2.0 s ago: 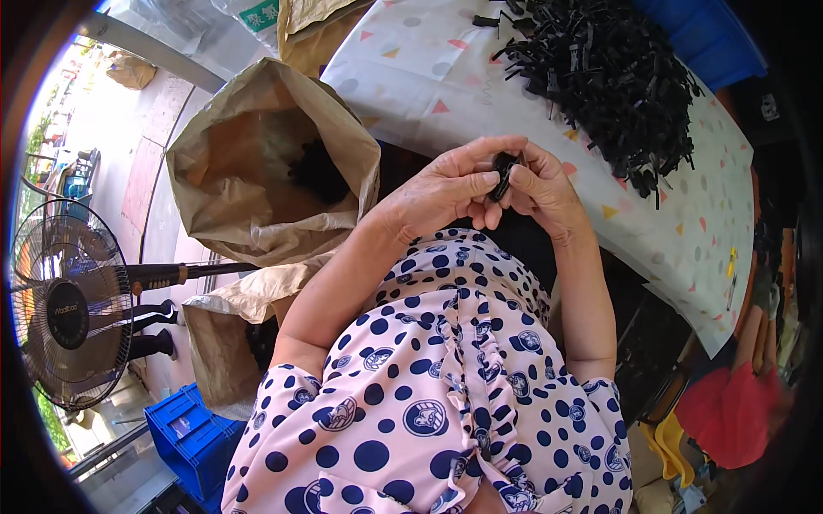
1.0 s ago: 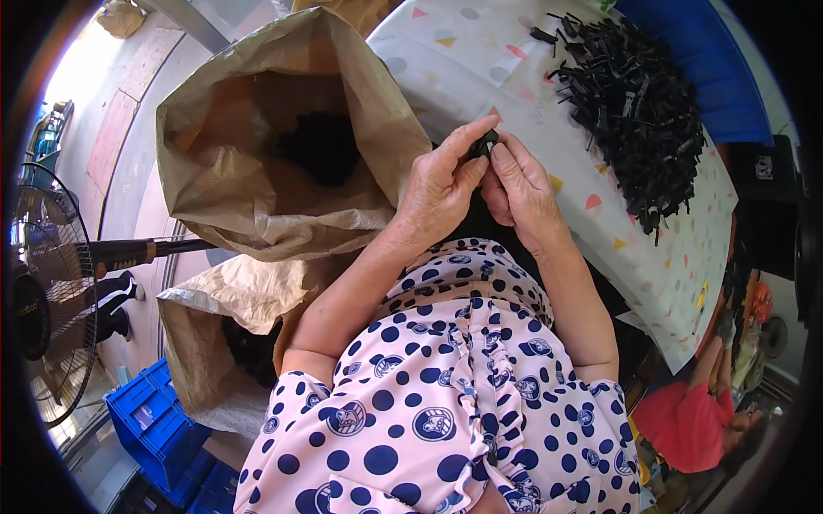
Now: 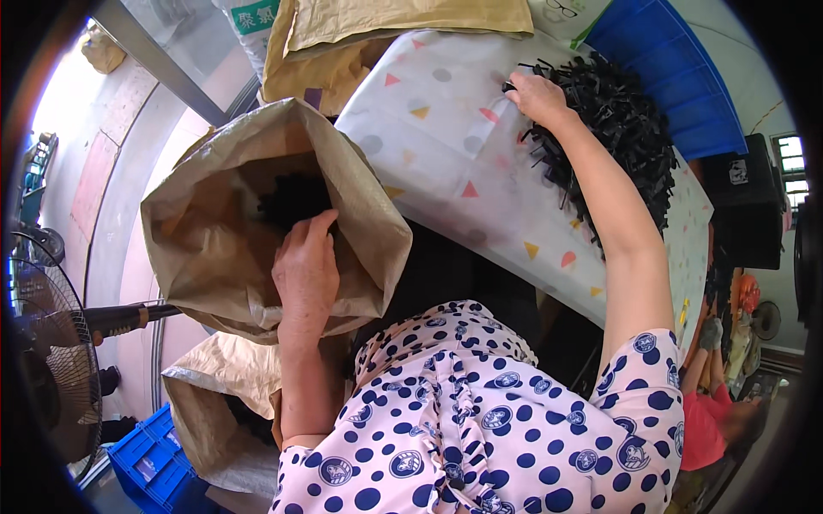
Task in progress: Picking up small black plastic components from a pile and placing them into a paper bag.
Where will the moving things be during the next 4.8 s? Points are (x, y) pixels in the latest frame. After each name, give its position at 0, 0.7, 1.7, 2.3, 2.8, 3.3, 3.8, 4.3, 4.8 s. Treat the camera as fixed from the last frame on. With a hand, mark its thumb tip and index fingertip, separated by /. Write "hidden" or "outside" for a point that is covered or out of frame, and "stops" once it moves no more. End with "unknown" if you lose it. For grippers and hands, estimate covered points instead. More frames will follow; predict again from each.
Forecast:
small black plastic component: (509, 87) (511, 239) (504, 242) (504, 242) (517, 258) (478, 241) (387, 218) hidden hidden
small thin metal blade: hidden (523, 225) hidden (539, 235) (537, 244) (539, 187) (538, 143) (535, 108) hidden
left hand: (323, 239)/(328, 209) (507, 257)/(508, 215) (492, 248)/(507, 227) (496, 239)/(502, 207) (512, 270)/(525, 238) (479, 252)/(486, 232) (398, 220)/(388, 203) (369, 215)/(370, 192) (514, 241)/(531, 228)
right hand: (509, 93)/(519, 85) (511, 231)/(505, 238) (507, 236)/(490, 226) (526, 243)/(515, 236) (522, 249)/(515, 249) (489, 242)/(475, 243) (408, 210)/(397, 213) (543, 127)/(551, 117) (535, 254)/(529, 239)

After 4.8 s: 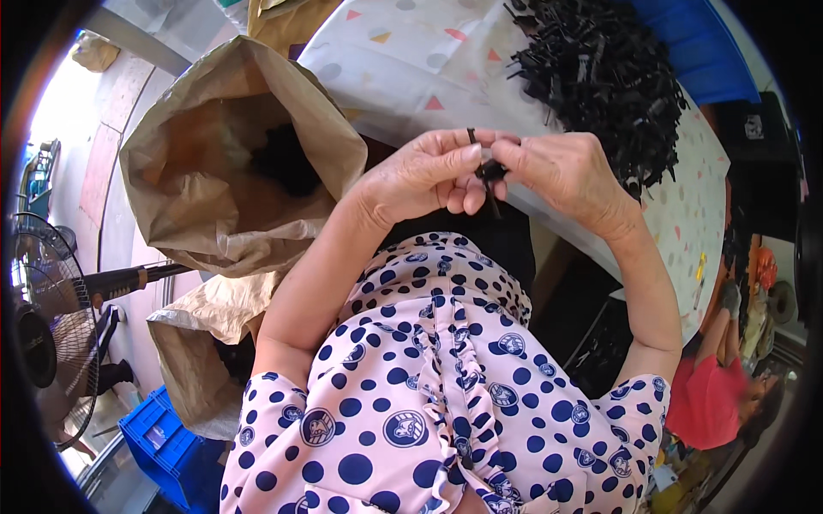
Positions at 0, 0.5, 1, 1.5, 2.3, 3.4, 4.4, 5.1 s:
small black plastic component: (490, 170) (521, 193) (485, 174) (471, 151) (511, 187) (440, 146) (468, 136) hidden
left hand: (480, 145)/(510, 142) (528, 215)/(536, 180) (487, 187)/(493, 162) (477, 162)/(478, 137) (513, 200)/(534, 174) (435, 160)/(448, 115) (453, 156)/(476, 116) (266, 145)/(269, 115)
right hand: (517, 171)/(503, 147) (544, 200)/(548, 178) (500, 182)/(488, 181) (492, 162)/(480, 162) (518, 185)/(506, 166) (451, 143)/(428, 131) (473, 137)/(451, 136) (652, 218)/(658, 213)

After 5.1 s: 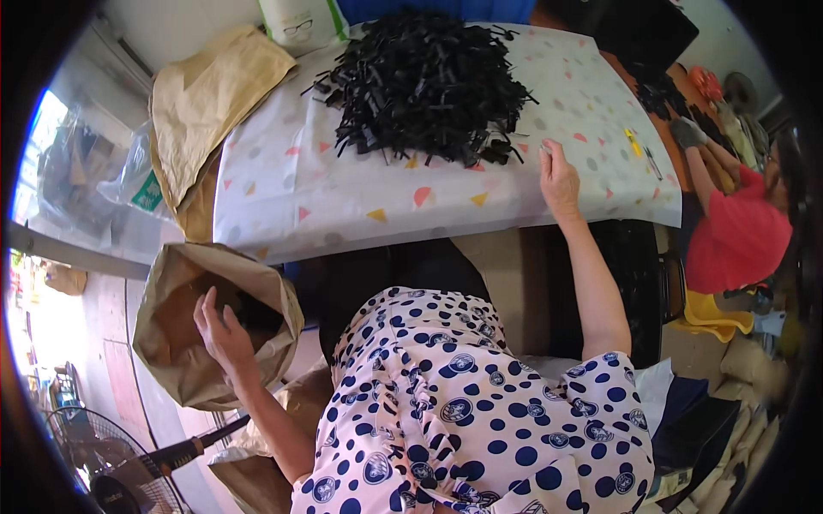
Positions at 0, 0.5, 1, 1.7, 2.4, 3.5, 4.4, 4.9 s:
left hand: (222, 308)/(211, 287) (353, 287)/(338, 265) (332, 271)/(328, 273) (330, 278)/(326, 283) (382, 280)/(378, 282) (396, 309)/(394, 296) (391, 277)/(391, 271) (390, 272)/(389, 270)
right hand: (543, 151)/(546, 142) (553, 154)/(558, 156) (555, 154)/(560, 155) (558, 153)/(562, 156) (562, 155)/(563, 156) (524, 53)/(534, 55) (336, 59)/(339, 53) (333, 96)/(339, 89)

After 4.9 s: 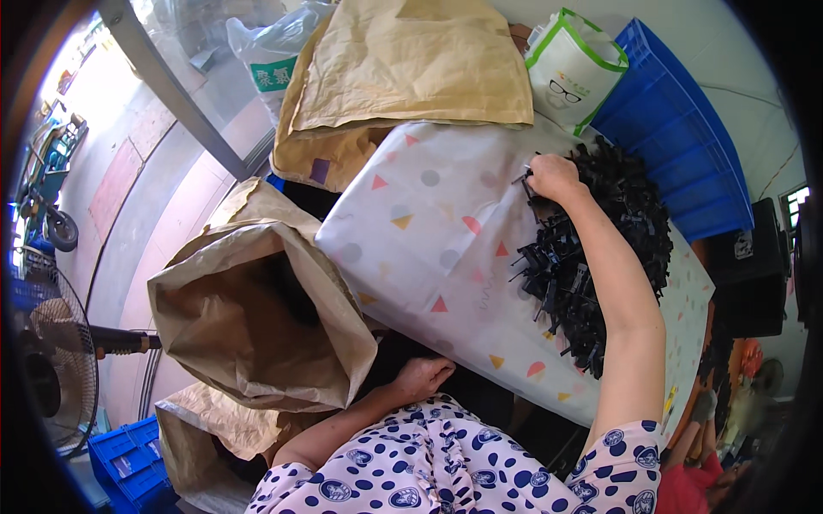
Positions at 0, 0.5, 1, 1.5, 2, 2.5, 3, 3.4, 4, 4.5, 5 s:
small black plastic component: (527, 182) (541, 232) (518, 395) (494, 446) (473, 401) (467, 397) (463, 390) (455, 387) (461, 402) (451, 395) (456, 388)
small thin metal blade: hidden hidden hidden hidden hidden hidden hidden (500, 401) (481, 400) hidden hidden
left hand: (452, 373)/(451, 368) (449, 371)/(446, 369) (488, 394)/(505, 371) (481, 447)/(500, 440) (468, 414)/(482, 391) (463, 406)/(478, 387) (455, 398)/(468, 381) (451, 393)/(461, 371) (459, 415)/(472, 392) (450, 405)/(458, 391) (460, 398)/(461, 388)
right hand: (532, 179)/(540, 175) (557, 225)/(566, 219) (530, 384)/(529, 386) (502, 453)/(491, 449) (490, 415)/(482, 384) (476, 404)/(463, 386) (474, 398)/(459, 387) (484, 407)/(479, 394) (471, 404)/(464, 404) (463, 405)/(452, 402) (487, 397)/(481, 391)

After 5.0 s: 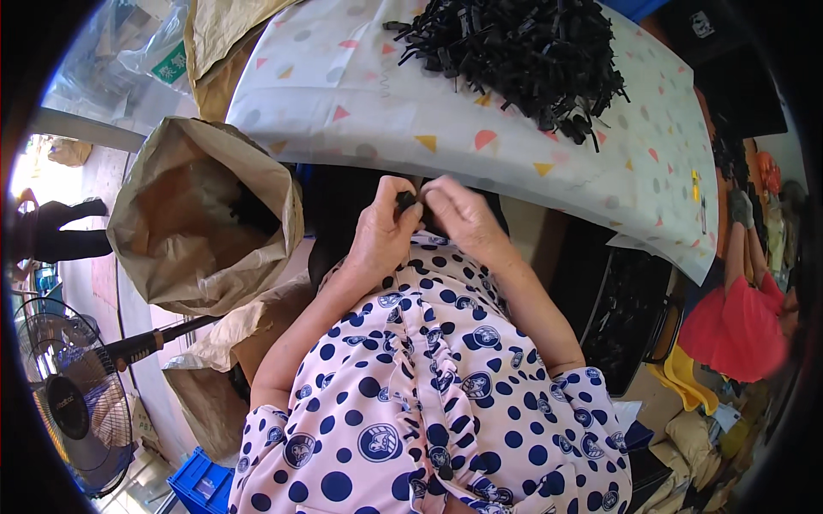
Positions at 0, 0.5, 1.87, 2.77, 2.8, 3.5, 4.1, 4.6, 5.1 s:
small black plastic component: hidden hidden (434, 165) (400, 163) (394, 160) (422, 187) (418, 178) (409, 179) (380, 172)
left hand: (413, 209)/(407, 196) (403, 197)/(406, 215) (448, 184)/(442, 151) (415, 178)/(408, 156) (408, 176)/(402, 154) (419, 196)/(434, 165) (415, 191)/(422, 161) (406, 190)/(410, 159) (377, 185)/(378, 155)
right hand: (436, 190)/(430, 190) (541, 88)/(546, 89) (470, 173)/(464, 165) (436, 173)/(427, 170) (435, 170)/(425, 168) (429, 180)/(420, 175) (431, 178)/(413, 173) (420, 179)/(402, 176) (383, 170)/(371, 169)

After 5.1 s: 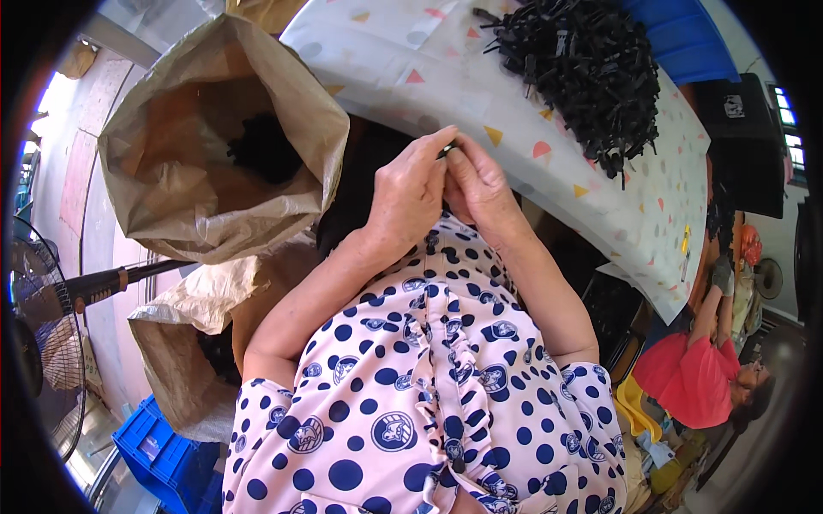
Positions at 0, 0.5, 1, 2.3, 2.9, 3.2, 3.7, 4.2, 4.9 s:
small black plastic component: (486, 15) (486, 15) (490, 12) (459, 85) (464, 63) (477, 72) (483, 89) (470, 79) (495, 89)
small thin metal blade: hidden hidden hidden hidden hidden (521, 70) (506, 72) (479, 79) (508, 95)
left hand: (438, 162)/(453, 133) (269, 146)/(280, 120) (308, 132)/(301, 93) (463, 105)/(461, 79) (478, 86)/(474, 60) (476, 65)/(484, 52) (492, 99)/(498, 74) (467, 95)/(477, 64) (485, 103)/(500, 72)
right hand: (451, 149)/(434, 144) (505, 22)/(509, 18) (477, 13)/(484, 11) (473, 87)/(463, 99) (500, 78)/(487, 85) (515, 74)/(495, 70) (491, 78)/(474, 78) (487, 73)/(461, 82) (516, 94)/(505, 88)

